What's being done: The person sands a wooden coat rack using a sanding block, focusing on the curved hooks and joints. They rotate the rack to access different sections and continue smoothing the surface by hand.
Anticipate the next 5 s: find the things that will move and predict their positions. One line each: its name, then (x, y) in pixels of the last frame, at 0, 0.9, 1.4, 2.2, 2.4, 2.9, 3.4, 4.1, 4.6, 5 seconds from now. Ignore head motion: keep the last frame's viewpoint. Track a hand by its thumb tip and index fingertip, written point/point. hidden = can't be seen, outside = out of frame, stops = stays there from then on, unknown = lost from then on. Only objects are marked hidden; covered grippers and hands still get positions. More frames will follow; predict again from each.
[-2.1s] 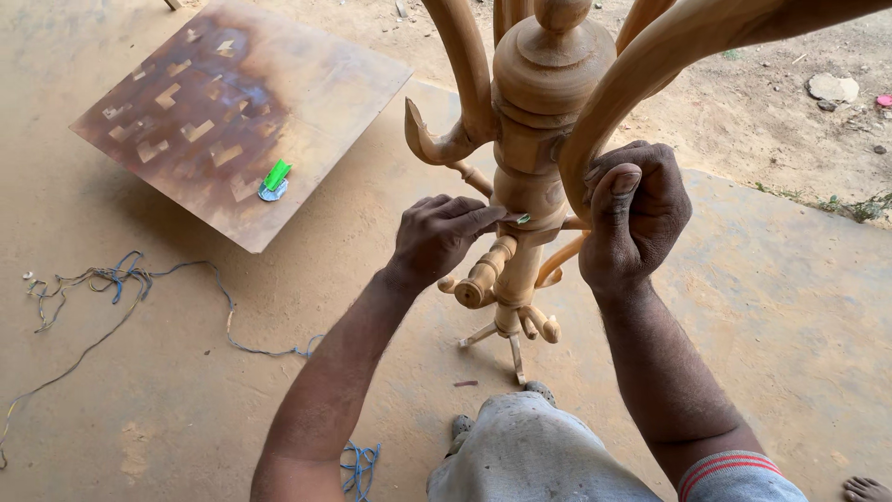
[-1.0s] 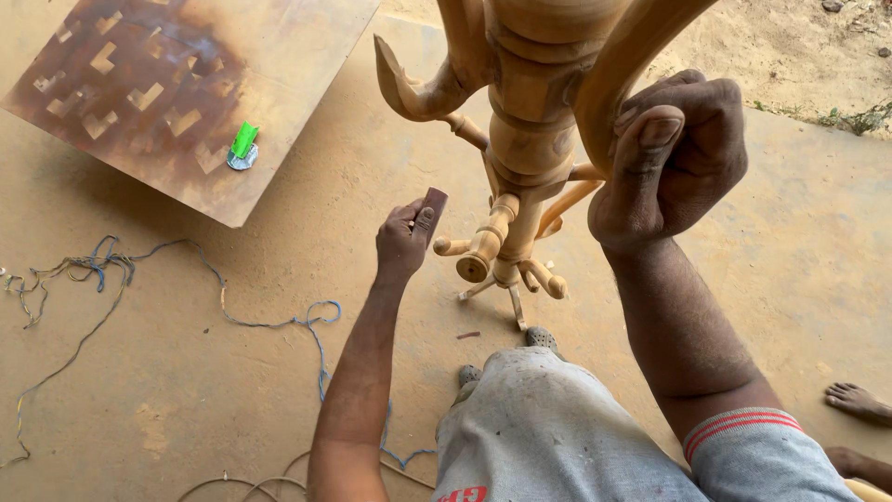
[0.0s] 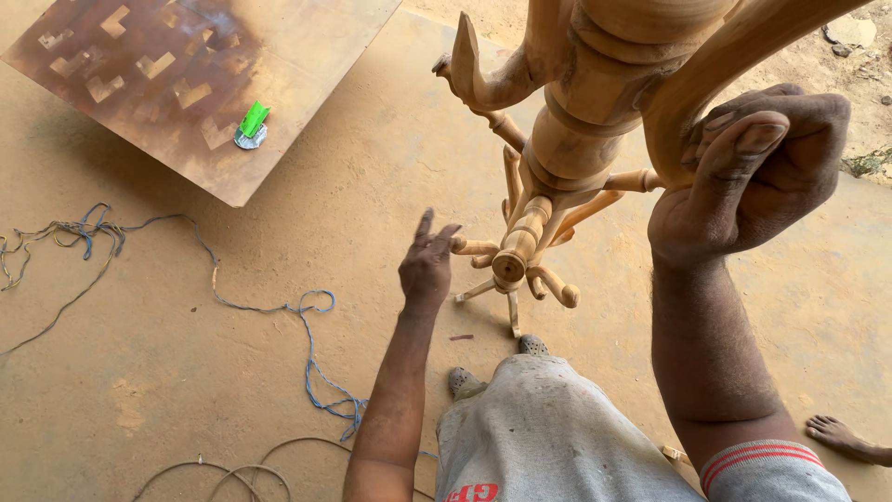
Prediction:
small reddish-brown sanding block: (496, 254) (562, 315) (582, 297) (418, 403) (413, 445) (410, 475) (329, 462) outside outside outside
left hand: (455, 237)/(455, 222) (564, 307)/(568, 277) (583, 319)/(588, 291) (421, 393)/(414, 388) (413, 432)/(408, 433) (411, 460)/(406, 465) (324, 456)/(320, 449) outside outside outside
right hand: (770, 127)/(742, 128) (823, 135)/(794, 114) (804, 139)/(770, 126) (524, 255)/(583, 204) (538, 179)/(557, 159) (533, 172)/(576, 149) (391, 276)/(397, 253) outside outside outside

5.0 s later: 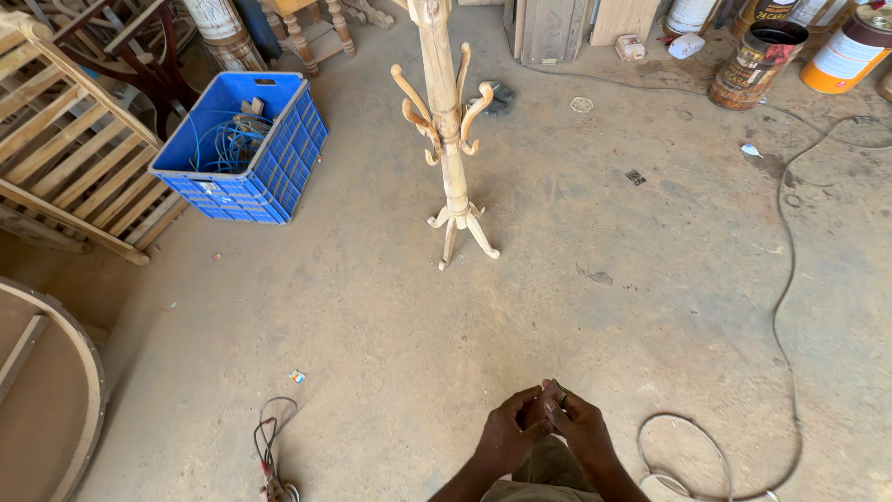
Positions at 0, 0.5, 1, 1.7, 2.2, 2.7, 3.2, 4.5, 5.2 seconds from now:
small reddish-brown sanding block: (549, 400) (544, 235) (477, 168) (415, 135) (424, 113) (430, 155) (450, 168) hidden (497, 165)
pale wooden coat rack: (442, 91) (442, 91) (442, 91) (433, 77) (439, 101) (447, 101) (447, 107) (407, 114) (423, 80)
left hand: (553, 423)/(539, 390) (541, 239)/(540, 236) (481, 169)/(480, 174) (417, 132)/(416, 139) (429, 110)/(423, 117) (434, 152)/(430, 162) (455, 166)/(449, 177) (489, 109)/(476, 110) (494, 119)/(474, 124)
right hand: (550, 402)/(546, 386) (541, 239)/(537, 243) (458, 37)/outside outside (455, 96)/(443, 75) (482, 119)/(479, 118) (467, 128)/(461, 120) (481, 144)/(460, 138) (493, 166)/(480, 166)

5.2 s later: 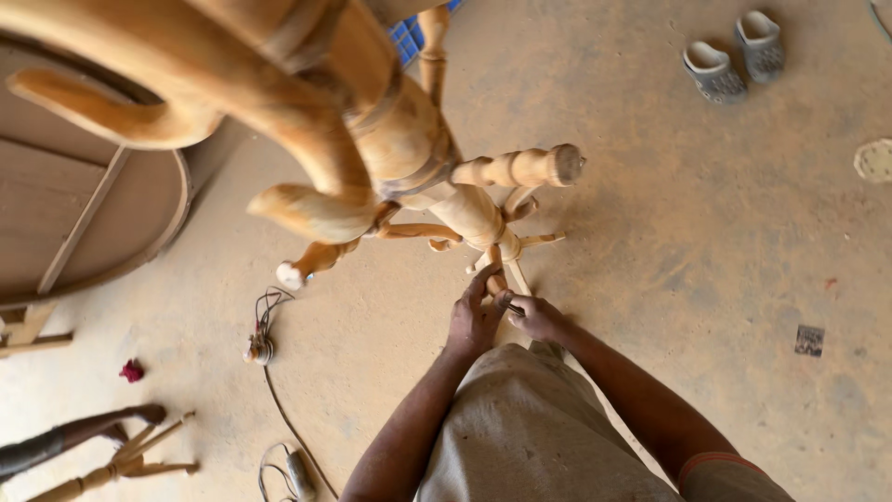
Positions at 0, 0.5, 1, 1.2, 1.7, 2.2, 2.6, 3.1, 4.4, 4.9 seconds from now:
small reddish-brown sanding block: (513, 307) (518, 321) (495, 316) (484, 313) (443, 304) (400, 308) (431, 297) (401, 292) hidden hidden
pale wooden coat rack: (432, 181) (438, 176) (436, 172) (436, 172) (436, 172) (436, 172) (436, 172) (449, 166) hidden hidden
left hand: (509, 293)/(494, 263) (490, 287)/(497, 268) (390, 423)/(389, 413) (385, 426)/(385, 422) (396, 380)/(398, 367) (412, 325)/(433, 293) (425, 307)/(432, 281) (393, 297)/(408, 277) (408, 114)/(391, 67) (350, 396)/(355, 404)
right hand: (501, 309)/(495, 287) (508, 325)/(505, 297) (496, 278)/(504, 248) (471, 318)/(479, 291) (426, 316)/(444, 267) (415, 382)/(414, 282) (445, 190)/(429, 161) (458, 219)/(462, 176) unknown

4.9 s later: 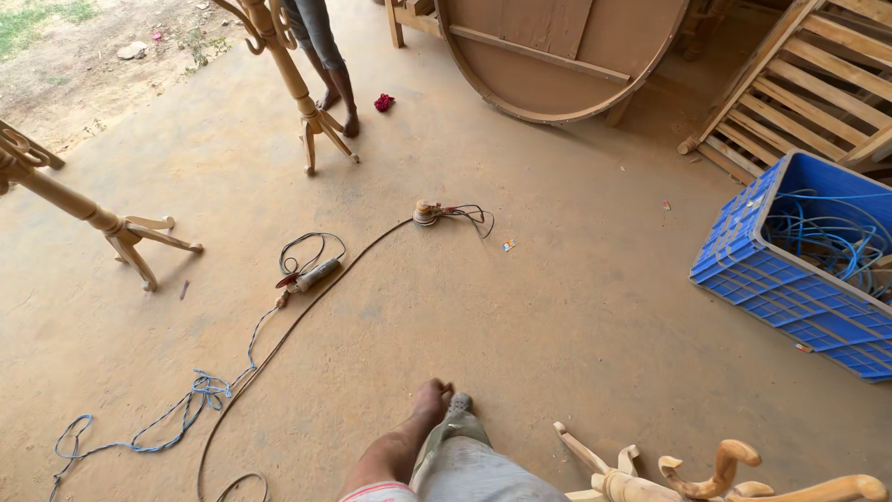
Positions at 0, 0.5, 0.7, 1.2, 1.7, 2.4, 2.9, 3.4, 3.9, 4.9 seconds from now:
left hand: (461, 381)/(450, 383) (510, 356)/(502, 352) (567, 365)/(565, 358) unknown

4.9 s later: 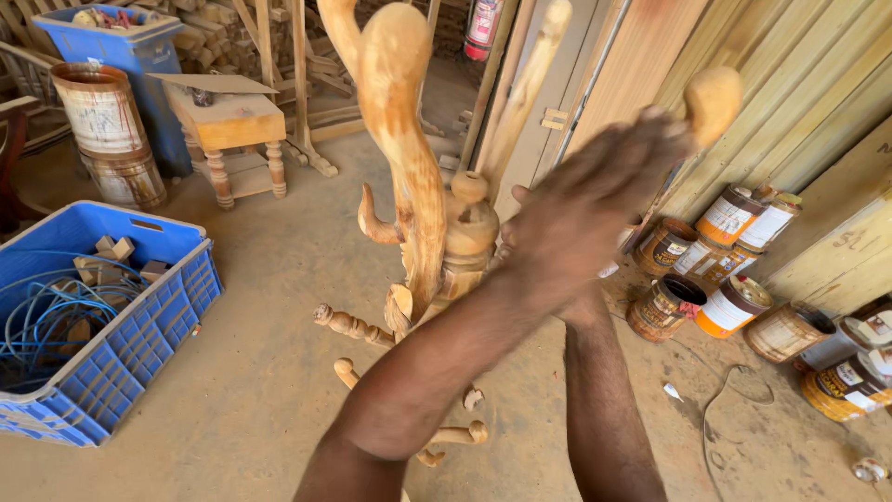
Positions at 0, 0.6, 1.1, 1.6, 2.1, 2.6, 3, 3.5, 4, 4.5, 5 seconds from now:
small reddish-brown sanding block: hidden hidden (292, 134) hidden hidden hidden (356, 209) (375, 243) (468, 379) (576, 115) (496, 138)
pale wooden coat rack: (439, 314) (430, 328) (422, 335) (422, 338) (435, 349) (435, 347) (429, 340) (432, 346) (443, 339) (427, 346) (430, 348)
left hand: (585, 186)/(603, 146) (542, 244)/(563, 206) (283, 197)/(279, 153) (322, 121)/(324, 73) (354, 156)/(381, 119) (358, 196)/(363, 174) (347, 236)/(379, 206) (333, 280)/(371, 250) (473, 427)/(465, 393) (468, 379)/(469, 393) (459, 405)/(465, 411)
right hand: (512, 252)/(523, 204) (511, 252)/(520, 216) (500, 247)/(512, 192) (491, 258)/(502, 206) (481, 262)/(492, 207) (484, 259)/(491, 206) (499, 255)/(507, 205) (500, 259)/(515, 211) (488, 466)/(506, 388) (556, 179)/(559, 134) (525, 169)/(487, 117)

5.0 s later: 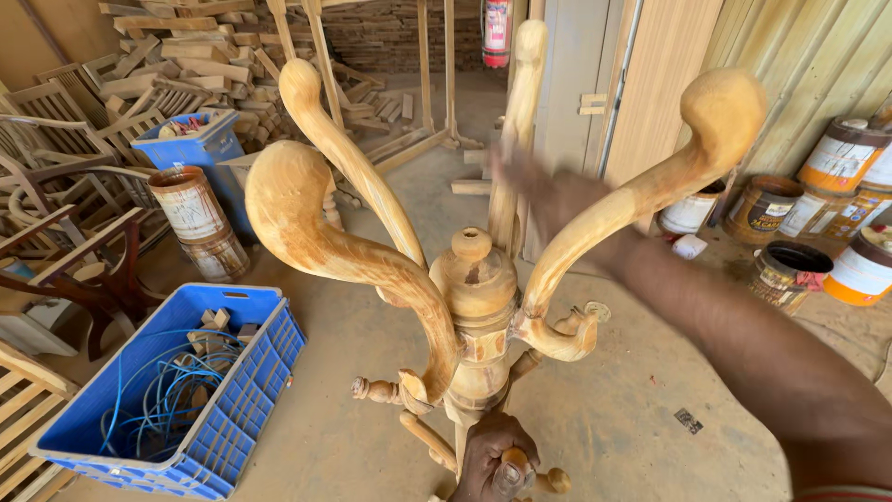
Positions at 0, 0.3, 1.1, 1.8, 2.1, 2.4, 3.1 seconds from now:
small reddish-brown sanding block: (499, 167) (517, 108) (509, 193) (502, 265) (483, 255) (554, 286) (535, 395)
pale wooden coat rack: (477, 397) (477, 401) (465, 404) (460, 417) (452, 410) (456, 417) (474, 411)
left hand: (516, 463)/(529, 462) (515, 464)/(531, 464) (475, 476)/(502, 470) (450, 501)/(480, 491) outside/(472, 495) outside/(471, 487) outside/(499, 489)
right hand: (539, 192)/(483, 149) (548, 159)/(516, 134) (484, 298)/(495, 238) (484, 253)/(502, 255) (483, 244)/(502, 250) (550, 293)/(564, 293) (545, 405)/(515, 375)

